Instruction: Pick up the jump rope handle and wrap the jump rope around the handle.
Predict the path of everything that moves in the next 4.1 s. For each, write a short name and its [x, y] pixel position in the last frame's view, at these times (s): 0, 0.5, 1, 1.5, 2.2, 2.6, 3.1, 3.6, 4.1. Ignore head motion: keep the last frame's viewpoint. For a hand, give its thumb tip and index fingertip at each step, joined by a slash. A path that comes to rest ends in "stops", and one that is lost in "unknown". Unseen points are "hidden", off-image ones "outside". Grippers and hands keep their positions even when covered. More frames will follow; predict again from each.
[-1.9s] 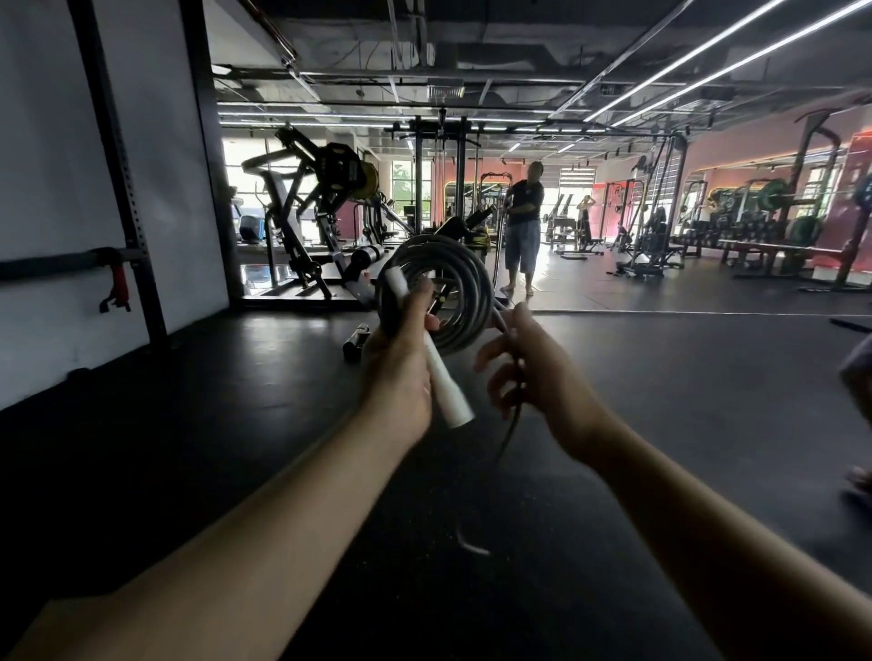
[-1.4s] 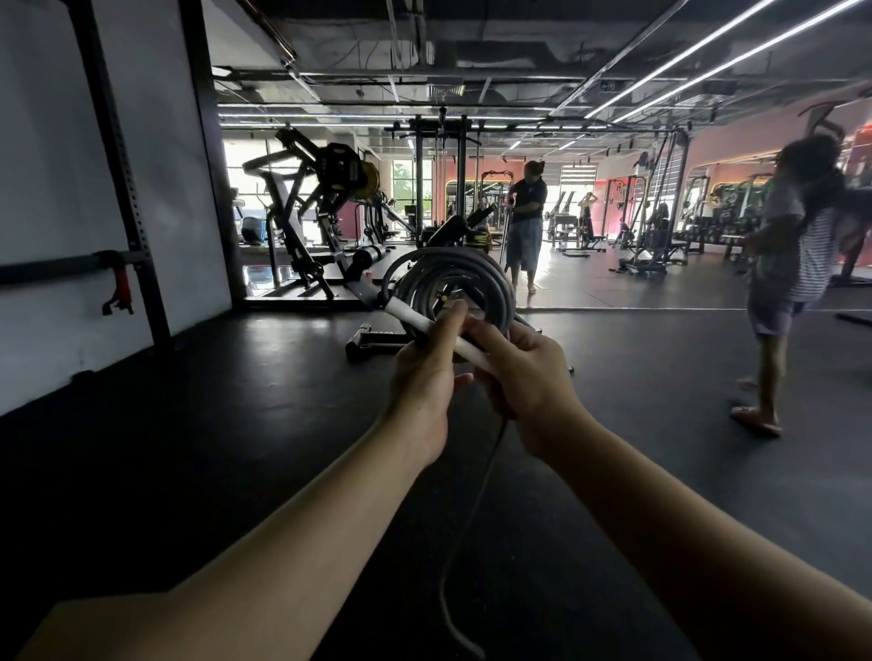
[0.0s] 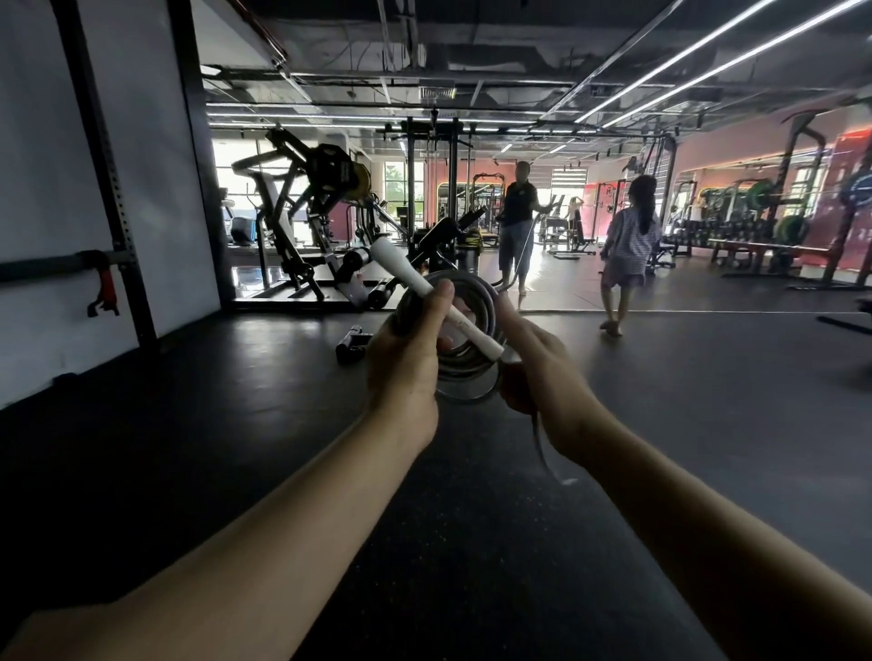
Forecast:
jump rope with white handle: [452, 327] [458, 338] [469, 398] [459, 325] [461, 337] [471, 377] [476, 354] [467, 327] [483, 391]
left hand: [454, 286]/[463, 308] [420, 299]/[421, 305] [477, 406]/[463, 376] [457, 290]/[457, 323] [461, 320]/[452, 306] [505, 428]/[511, 302] [495, 332]/[484, 324] [468, 287]/[472, 314] [496, 408]/[490, 333]
right hand: [496, 300]/[469, 335] [471, 311]/[465, 334] [437, 357]/[457, 373] [524, 294]/[487, 339] [478, 343]/[482, 362] [475, 369]/[488, 369] [526, 266]/[490, 328] [472, 306]/[462, 326] [453, 347]/[467, 335]

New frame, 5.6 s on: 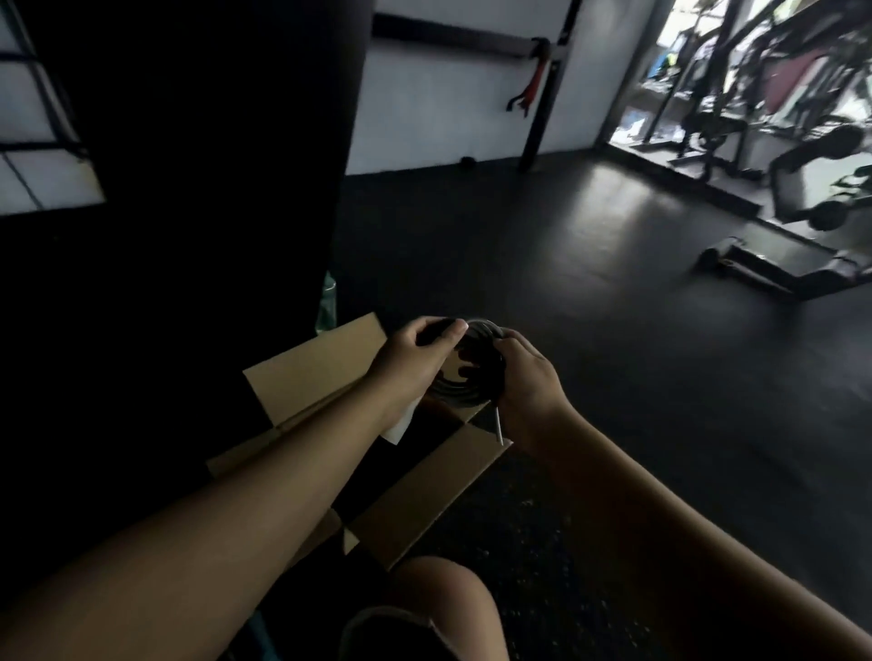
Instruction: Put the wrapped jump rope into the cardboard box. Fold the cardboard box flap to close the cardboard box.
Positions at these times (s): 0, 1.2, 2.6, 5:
jump rope with white handle: [467, 364] [369, 439] [364, 435] hidden
brown cardboard box: [375, 443] [375, 443] [390, 433] [377, 428]
left hand: [460, 318]/[452, 322] [363, 431]/[349, 433] [284, 433]/[232, 443] [362, 370]/[353, 367]
right hand: [494, 345]/[472, 335] [371, 431]/[370, 434] [444, 373]/[455, 365] [399, 450]/[378, 413]

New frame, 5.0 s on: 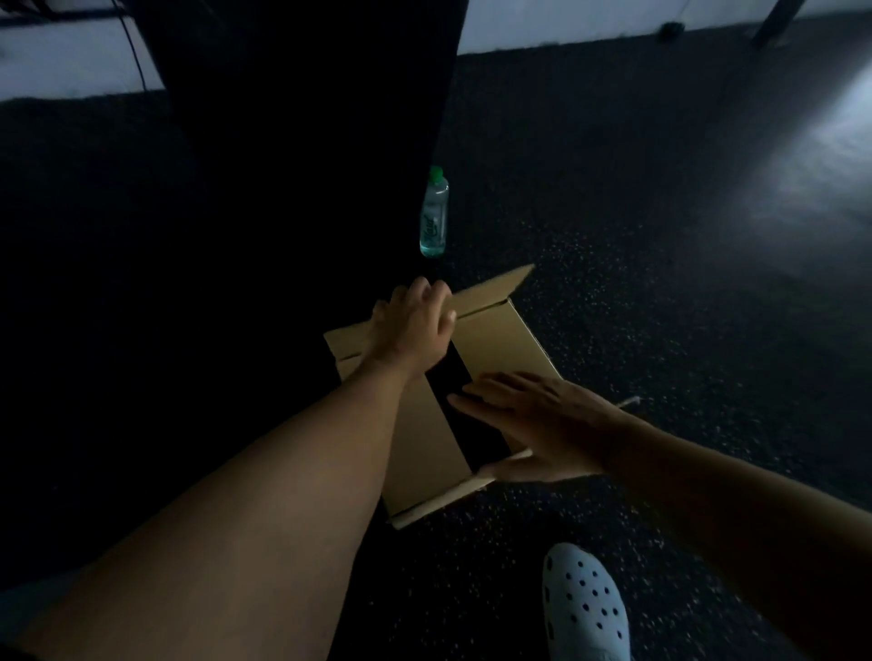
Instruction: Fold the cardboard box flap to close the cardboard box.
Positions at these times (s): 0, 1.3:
left hand: [451, 316]/[441, 307] [446, 414]/[446, 408]
right hand: [475, 456]/[459, 387] [464, 398]/[448, 386]

